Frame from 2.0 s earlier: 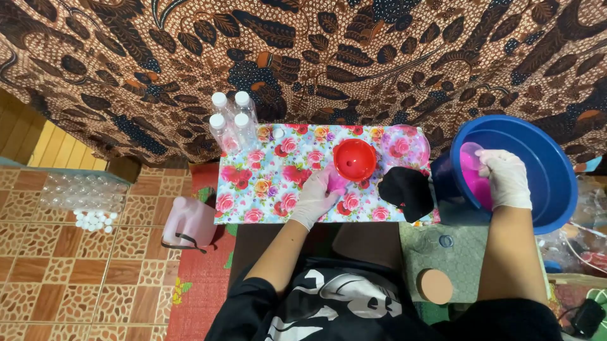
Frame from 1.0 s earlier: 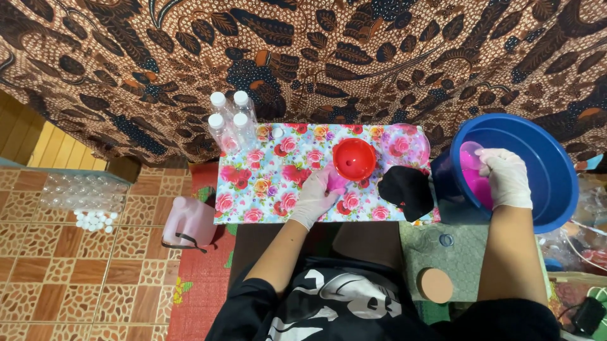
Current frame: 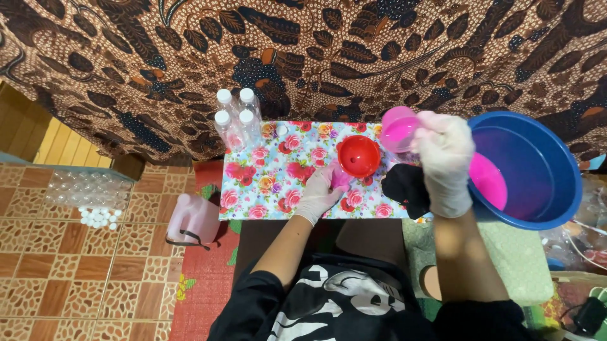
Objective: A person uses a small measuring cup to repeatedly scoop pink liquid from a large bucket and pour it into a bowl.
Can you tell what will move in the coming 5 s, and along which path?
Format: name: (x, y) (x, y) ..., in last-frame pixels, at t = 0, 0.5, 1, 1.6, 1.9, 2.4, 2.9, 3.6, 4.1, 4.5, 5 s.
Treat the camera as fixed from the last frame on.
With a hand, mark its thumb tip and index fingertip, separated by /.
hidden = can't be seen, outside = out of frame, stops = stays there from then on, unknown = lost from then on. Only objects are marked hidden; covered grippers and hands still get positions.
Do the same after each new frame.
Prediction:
small translucent pink measuring cup: (400, 129) (378, 128) (380, 131) (363, 135) (357, 125) (375, 106) (390, 120) (364, 127) (361, 110) (379, 104) (395, 119)
right hand: (417, 132)/(425, 118) (396, 131)/(397, 118) (399, 136)/(400, 122) (378, 137)/(381, 127) (372, 130)/(373, 118) (395, 114)/(398, 99) (410, 127)/(414, 113) (379, 135)/(383, 124) (377, 121)/(380, 110) (396, 116)/(400, 106) (411, 128)/(417, 117)

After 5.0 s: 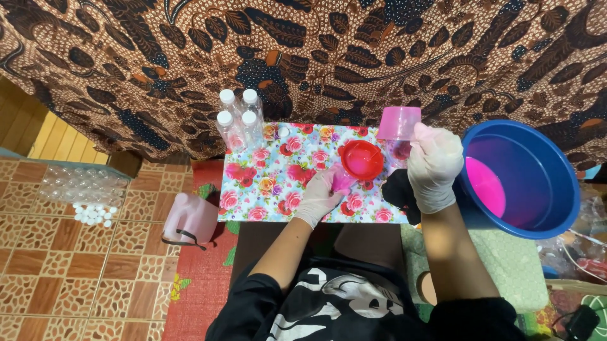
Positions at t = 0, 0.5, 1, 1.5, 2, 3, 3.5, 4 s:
small translucent pink measuring cup: (399, 124) (384, 143) (378, 136) (395, 145) (392, 143) (375, 148) (373, 142) (442, 128)
left hand: (343, 192)/(341, 186) (348, 193)/(320, 144) (374, 190)/(357, 137) (369, 194)/(350, 140) (358, 196)/(337, 149) (356, 192)/(350, 186) (355, 191)/(347, 186) (348, 189)/(342, 185)
right hand: (415, 134)/(422, 124) (390, 157)/(410, 145) (376, 138)/(382, 137) (408, 149)/(417, 155) (401, 162)/(415, 166) (388, 159)/(395, 145) (382, 153)/(393, 145) (457, 141)/(461, 136)

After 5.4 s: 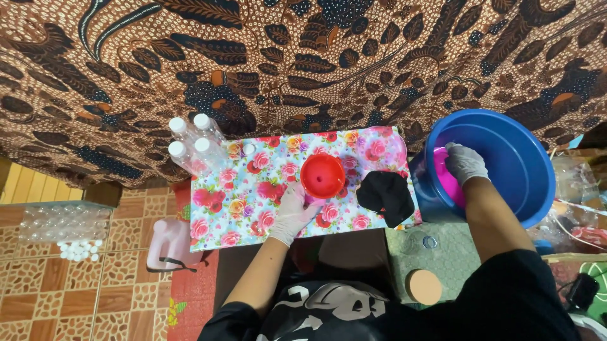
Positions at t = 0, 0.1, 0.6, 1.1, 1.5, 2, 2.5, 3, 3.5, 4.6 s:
small translucent pink measuring cup: (443, 155) (443, 156) (443, 154) (457, 149) (442, 158) (447, 160) (446, 160) stops
left hand: (318, 201)/(316, 194) (319, 201)/(316, 193) (323, 200)/(320, 197) (320, 202)/(311, 204) stops
right hand: (449, 154)/(446, 147) (446, 157)/(445, 150) (455, 145)/(448, 145) (468, 150)/(468, 150) (451, 163)/(447, 155) (458, 163)/(453, 152) (457, 163)/(452, 153) (459, 167)/(453, 154) (457, 169)/(449, 157) (454, 165)/(447, 156)

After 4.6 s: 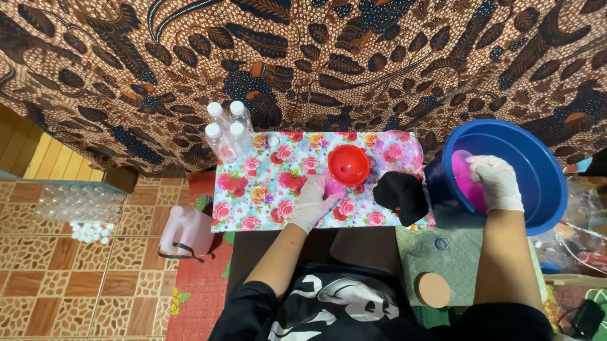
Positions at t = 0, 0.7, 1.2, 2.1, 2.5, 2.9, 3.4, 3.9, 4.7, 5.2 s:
small translucent pink measuring cup: (462, 163) (462, 165) (460, 165) (460, 165) (463, 161) (459, 166) (461, 163) (463, 162) (462, 163) (478, 157)
right hand: (474, 167)/(467, 159) (475, 170)/(469, 161) (474, 176)/(467, 166) (471, 173)/(464, 163) (474, 165)/(470, 157) (472, 175)/(463, 163) (469, 167)/(467, 161) (472, 179)/(467, 165) (471, 167)/(469, 162) (493, 162)/(491, 154)

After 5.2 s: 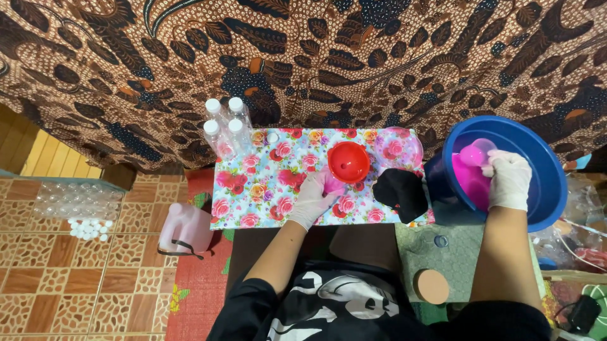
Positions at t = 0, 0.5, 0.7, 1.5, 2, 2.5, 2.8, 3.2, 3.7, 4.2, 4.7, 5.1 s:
small translucent pink measuring cup: (478, 153) (442, 136) (384, 137) (373, 133) (373, 144) (352, 145) (344, 137) (343, 126) (353, 116) (376, 116) (388, 141) (370, 150)
right hand: (492, 159)/(490, 151) (456, 139)/(461, 126) (403, 142)/(407, 128) (389, 141)/(391, 127) (393, 154)/(395, 140) (371, 155)/(373, 145) (359, 145)/(362, 132) (360, 134)/(368, 128) (369, 127)/(374, 119) (390, 129)/(396, 121) (396, 155)/(406, 149) (383, 159)/(400, 171)

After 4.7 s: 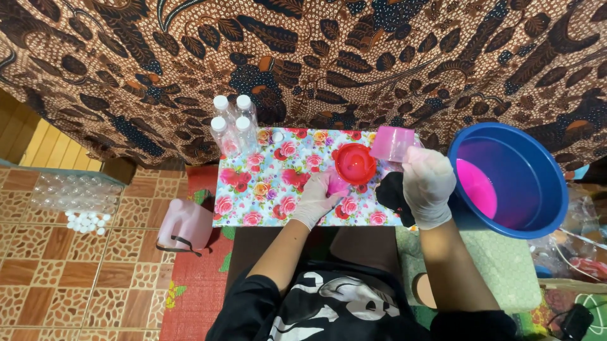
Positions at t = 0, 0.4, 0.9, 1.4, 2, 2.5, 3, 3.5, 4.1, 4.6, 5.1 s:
small translucent pink measuring cup: (393, 144) (377, 152) (391, 127) (366, 153) (366, 155) (361, 157) (357, 158) (359, 159) (358, 159) (381, 141) (489, 140)
right hand: (400, 159)/(411, 153) (389, 162)/(406, 174) (410, 135)/(412, 138) (371, 162)/(384, 171) (373, 164)/(380, 173) (370, 168)/(376, 172) (363, 168)/(370, 169) (367, 169)/(374, 169) (367, 168)/(374, 170) (392, 146)/(398, 141) (499, 154)/(494, 150)

